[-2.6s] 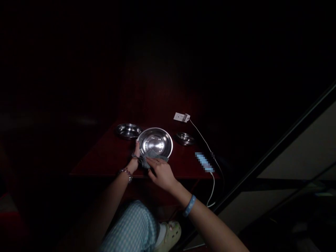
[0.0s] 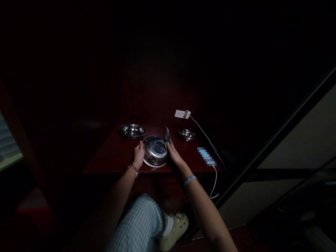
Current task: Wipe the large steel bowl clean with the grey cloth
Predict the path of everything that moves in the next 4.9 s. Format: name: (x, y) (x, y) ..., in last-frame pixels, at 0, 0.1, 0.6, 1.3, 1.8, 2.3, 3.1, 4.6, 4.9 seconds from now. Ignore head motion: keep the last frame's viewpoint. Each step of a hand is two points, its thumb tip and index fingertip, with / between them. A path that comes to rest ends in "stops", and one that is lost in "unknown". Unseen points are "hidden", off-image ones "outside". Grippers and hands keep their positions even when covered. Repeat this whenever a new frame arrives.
grey cloth: (168, 138) (169, 148) (157, 147) (159, 135) (158, 145) (167, 140) (166, 159) (154, 145) (159, 163)
right hand: (167, 141)/(164, 138) (168, 151)/(167, 144) (152, 158)/(150, 146) (158, 139)/(159, 134) (151, 153)/(151, 143) (165, 143)/(165, 138) (165, 168)/(162, 156) (150, 149)/(150, 140) (161, 161)/(155, 157)

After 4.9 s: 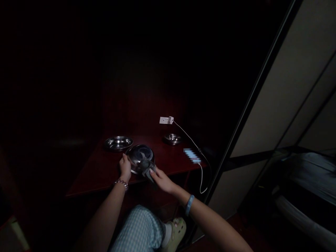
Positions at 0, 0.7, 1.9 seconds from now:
large steel bowl: (140, 159) (140, 158) (163, 145)
grey cloth: (149, 169) (166, 161) hidden
left hand: (125, 152)/(130, 157) (122, 154)/(127, 155) (140, 153)/(143, 154)
right hand: (150, 166)/(144, 164) (155, 162)/(157, 157) (168, 150)/(164, 154)

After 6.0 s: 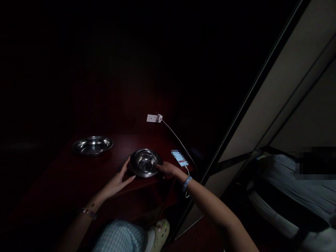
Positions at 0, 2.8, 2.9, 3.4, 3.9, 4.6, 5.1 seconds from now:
large steel bowl: (93, 146) (93, 146) (93, 146) (102, 146) (125, 162) (124, 167) (124, 168)
grey cloth: hidden (143, 164) (143, 164) (143, 163) (153, 157) (141, 160) (116, 178)
left hand: (134, 175)/(129, 157) (101, 150)/(93, 153) (97, 149)/(87, 154) (98, 153)/(94, 150) (109, 168)/(109, 160) (108, 167)/(112, 164) (106, 161)/(111, 163)

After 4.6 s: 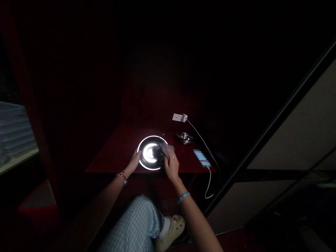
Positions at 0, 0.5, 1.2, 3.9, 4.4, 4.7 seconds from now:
grey cloth: (166, 150) (146, 160) (150, 162) (160, 164) (149, 165) (158, 163)
right hand: (165, 156)/(165, 147) (142, 167)/(140, 159) (147, 171)/(146, 161) (156, 171)/(154, 165) (143, 172)/(142, 163) (153, 170)/(151, 165)

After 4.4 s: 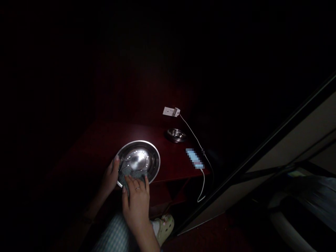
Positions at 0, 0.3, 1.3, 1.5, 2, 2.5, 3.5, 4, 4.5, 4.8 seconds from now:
large steel bowl: (137, 165) (138, 164) (138, 164) (138, 163) (138, 146) (138, 144) (148, 143) (143, 145) stops
grey cloth: (133, 178) (145, 173) (132, 176) (142, 173) (150, 151) (153, 150) (157, 147) stops
left hand: (117, 156)/(122, 156) (119, 156)/(124, 156) (118, 156)/(123, 156) (119, 155)/(124, 155) (123, 140)/(128, 140) (123, 139)/(128, 138) (144, 156)/(140, 145) (133, 154)/(134, 152) unknown
right hand: (125, 188)/(122, 176) (138, 184)/(136, 176) (127, 187)/(125, 176) (136, 185)/(133, 176) (149, 161)/(145, 154) unknown

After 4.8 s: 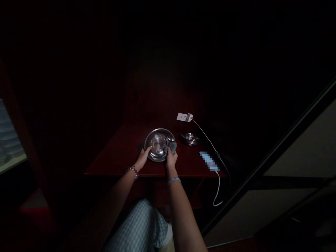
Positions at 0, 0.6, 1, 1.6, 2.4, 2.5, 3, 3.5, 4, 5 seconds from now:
left hand: (152, 145)/(152, 143) (157, 152)/(158, 148) unknown

